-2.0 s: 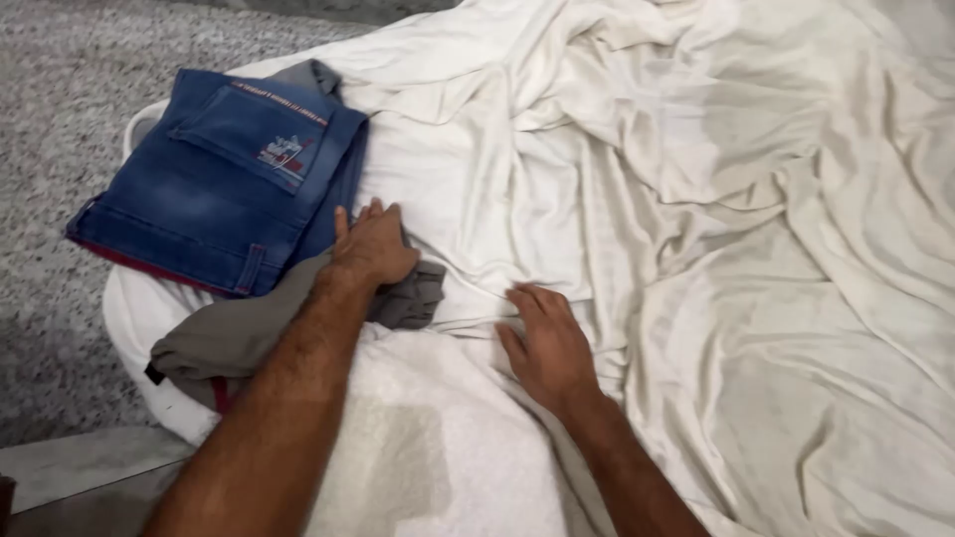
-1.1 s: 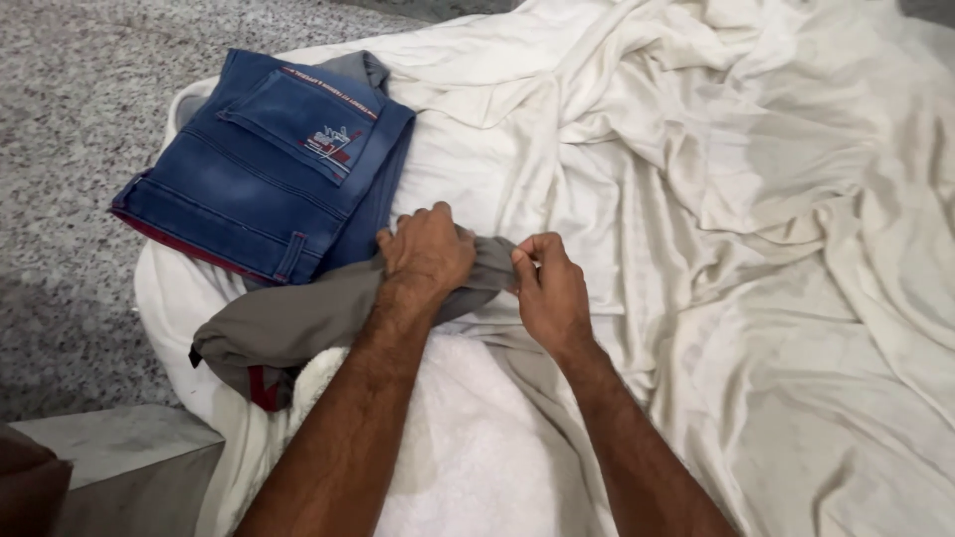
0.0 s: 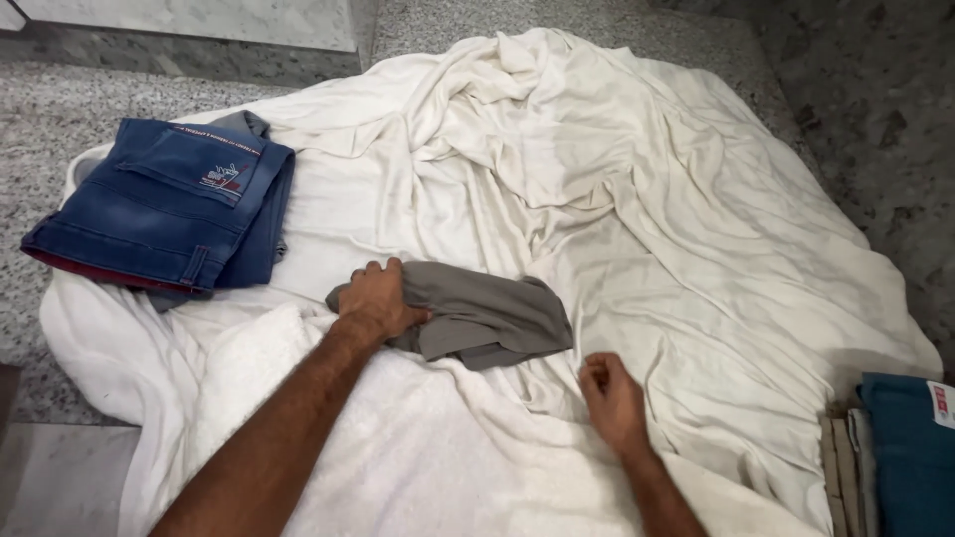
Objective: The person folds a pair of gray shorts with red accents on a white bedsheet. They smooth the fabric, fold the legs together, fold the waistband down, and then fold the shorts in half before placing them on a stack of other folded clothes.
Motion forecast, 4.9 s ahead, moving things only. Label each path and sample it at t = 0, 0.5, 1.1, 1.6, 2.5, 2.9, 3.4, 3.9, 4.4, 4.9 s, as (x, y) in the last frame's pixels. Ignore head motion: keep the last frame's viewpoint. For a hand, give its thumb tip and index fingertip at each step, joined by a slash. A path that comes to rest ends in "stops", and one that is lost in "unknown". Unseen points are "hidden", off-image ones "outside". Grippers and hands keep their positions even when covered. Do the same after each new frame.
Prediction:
gray shorts with red accents: (463, 310) (535, 272) (571, 371) (595, 410) (587, 354) (603, 363) (599, 343) (598, 346) (601, 347) (620, 375)
left hand: (430, 322)/(393, 274) (512, 319)/(474, 254) (563, 349)/(560, 365) (557, 369)/(520, 344) (516, 301)/(510, 273) (499, 332)/(478, 295) (554, 349)/(510, 293) (480, 310)/(460, 260) (476, 302)/(471, 285) (510, 360)/(517, 330)
right hand: (584, 373)/(590, 367) (563, 396)/(572, 377) (630, 380)/(595, 366) (625, 392)/(626, 377) (688, 375)/(708, 358) (751, 417)/(783, 396) (579, 452)/(604, 387) (656, 416)/(641, 398) (685, 409)/(687, 389) (686, 412)/(707, 401)

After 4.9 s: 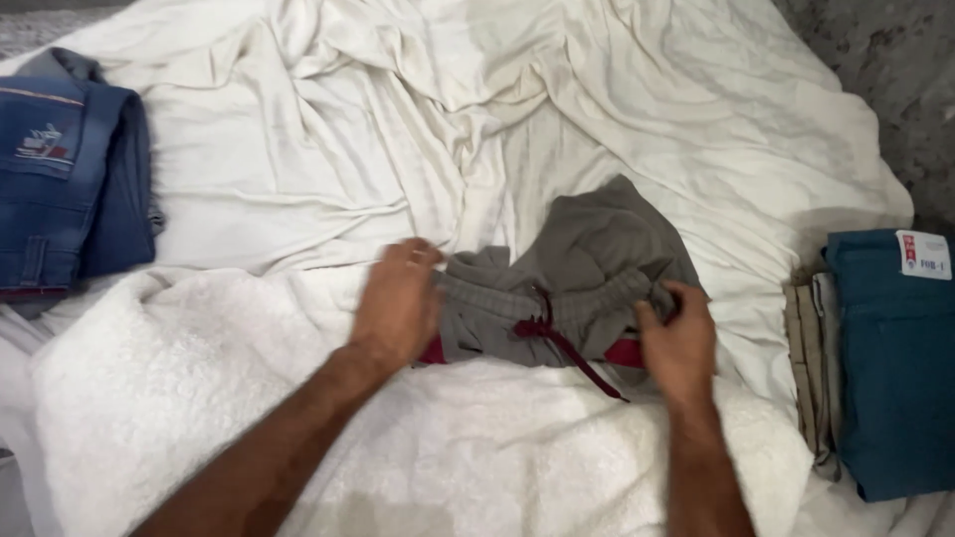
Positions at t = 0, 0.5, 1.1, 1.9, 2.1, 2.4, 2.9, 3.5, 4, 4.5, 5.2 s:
left hand: (437, 292)/(439, 257) (521, 338)/(520, 330) (534, 334)/(525, 326) (497, 309)/(498, 293) (490, 315)/(480, 281) (471, 293)/(481, 273) (508, 325)/(511, 300) (500, 302)/(494, 299) (482, 287)/(465, 269) (480, 292)/(480, 284) (495, 314)/(495, 288)
right hand: (644, 307)/(665, 291) (554, 340)/(553, 324) (552, 316)/(549, 317) (569, 301)/(569, 295) (623, 277)/(612, 286) (611, 281)/(602, 261) (543, 340)/(539, 292) (540, 326)/(551, 322) (574, 302)/(561, 302) (601, 307)/(593, 311) (539, 325)/(556, 258)

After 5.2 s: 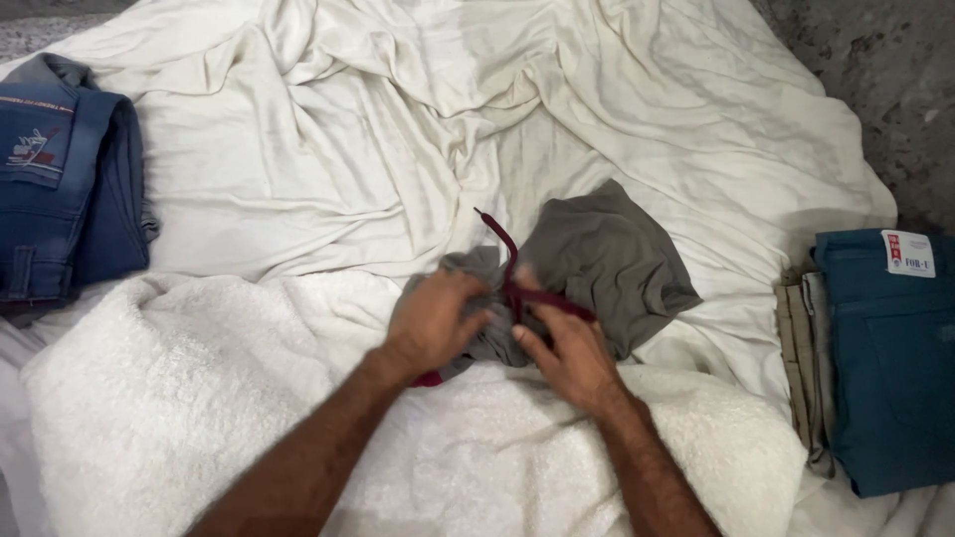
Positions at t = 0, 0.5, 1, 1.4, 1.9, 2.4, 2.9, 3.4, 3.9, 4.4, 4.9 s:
gray shorts with red accents: (555, 276) (551, 281) (552, 286) (549, 283) (548, 295) (533, 286) (541, 276) (550, 284) (538, 276) (546, 280) (728, 213)
left hand: (485, 317)/(484, 292) (507, 338)/(497, 327) (502, 298)/(481, 302) (501, 345)/(494, 314) (437, 332)/(445, 305) (426, 270)/(385, 264) (415, 248)/(417, 197) (452, 258)/(449, 281) (433, 293)/(416, 279) (445, 304)/(438, 290) (571, 108)/(575, 118)
right hand: (528, 327)/(544, 261) (538, 313)/(533, 331) (531, 329)/(522, 339) (492, 362)/(511, 324) (578, 327)/(611, 295) (664, 283)/(674, 276) (712, 285)/(672, 272) (593, 310)/(597, 314) (580, 309)/(583, 307) (590, 325)/(588, 303) (906, 190)/(892, 224)

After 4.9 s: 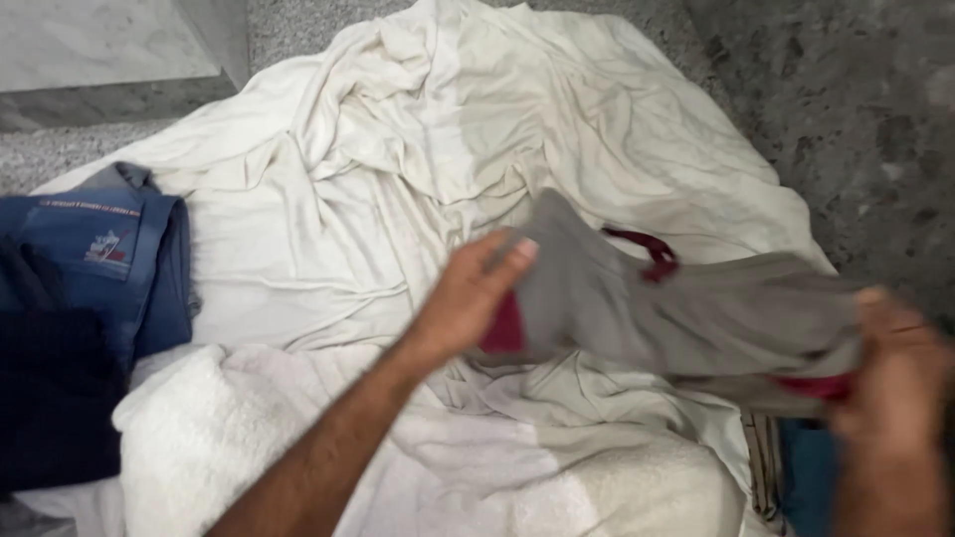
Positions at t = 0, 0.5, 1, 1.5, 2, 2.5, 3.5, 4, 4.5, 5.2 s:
gray shorts with red accents: (671, 316) (778, 177) (528, 272) (512, 270) (521, 303) (520, 261) (489, 223) (479, 274) (473, 284) (473, 284)
left hand: (532, 251)/(541, 247) (691, 251)/(684, 191) (409, 341)/(390, 325) (389, 299)/(354, 270) (422, 354)/(405, 368) (387, 267)/(383, 254) (328, 295)/(347, 283) (364, 353)/(345, 335) (405, 360)/(398, 328) (450, 416)/(420, 324)
right hand: (824, 295)/(821, 321) outside (613, 346)/(618, 338) (584, 380)/(592, 392) (666, 406)/(695, 380) (697, 359)/(705, 341) (707, 280)/(712, 264) (636, 372)/(643, 362) (580, 355)/(594, 326) (555, 385)/(606, 345)

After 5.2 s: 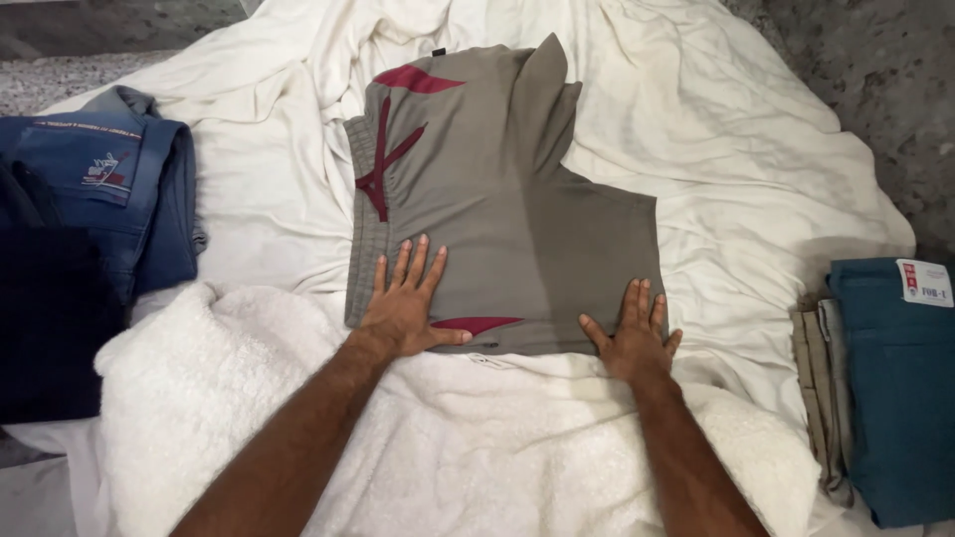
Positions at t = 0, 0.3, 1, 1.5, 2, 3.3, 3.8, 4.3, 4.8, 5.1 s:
left hand: (469, 342)/(440, 248) (465, 336)/(447, 256) (465, 361)/(436, 250) (479, 337)/(463, 262) (480, 319)/(485, 279) (473, 283)/(462, 229) (462, 281)/(430, 220) (509, 319)/(519, 271) (513, 339)/(517, 284) (496, 337)/(502, 292)
right hand: (579, 320)/(635, 281) (594, 322)/(632, 281) (594, 306)/(652, 283) (599, 350)/(653, 292) (664, 339)/(681, 331) (563, 310)/(581, 267) (585, 293)/(624, 257) (543, 307)/(556, 261) (570, 296)/(607, 258) (584, 298)/(621, 270)

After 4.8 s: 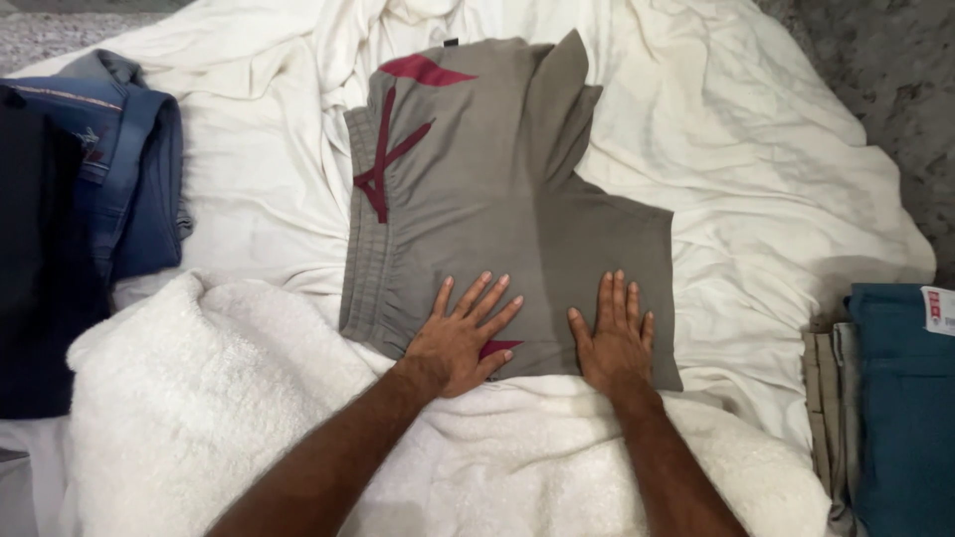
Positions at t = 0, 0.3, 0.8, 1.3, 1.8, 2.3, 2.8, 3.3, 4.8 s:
gray shorts with red accents: (504, 221) (504, 221) (504, 221) (504, 221) (502, 230) (501, 239) (489, 273) (493, 274) (488, 240)
left hand: (512, 357)/(518, 299) (494, 353)/(502, 306) (456, 283)/(442, 233) (419, 290)/(416, 238) (377, 283)/(339, 256) (356, 273)/(341, 232) (355, 324)/(346, 305) (413, 258)/(377, 199) (359, 129)/(343, 108)
right hand: (572, 312)/(611, 274) (586, 315)/(626, 287) (574, 306)/(606, 268) (621, 309)/(652, 288) (638, 339)/(667, 343) (680, 327)/(701, 324) (648, 361)/(676, 338) (585, 280)/(617, 246) (648, 226)/(649, 226)

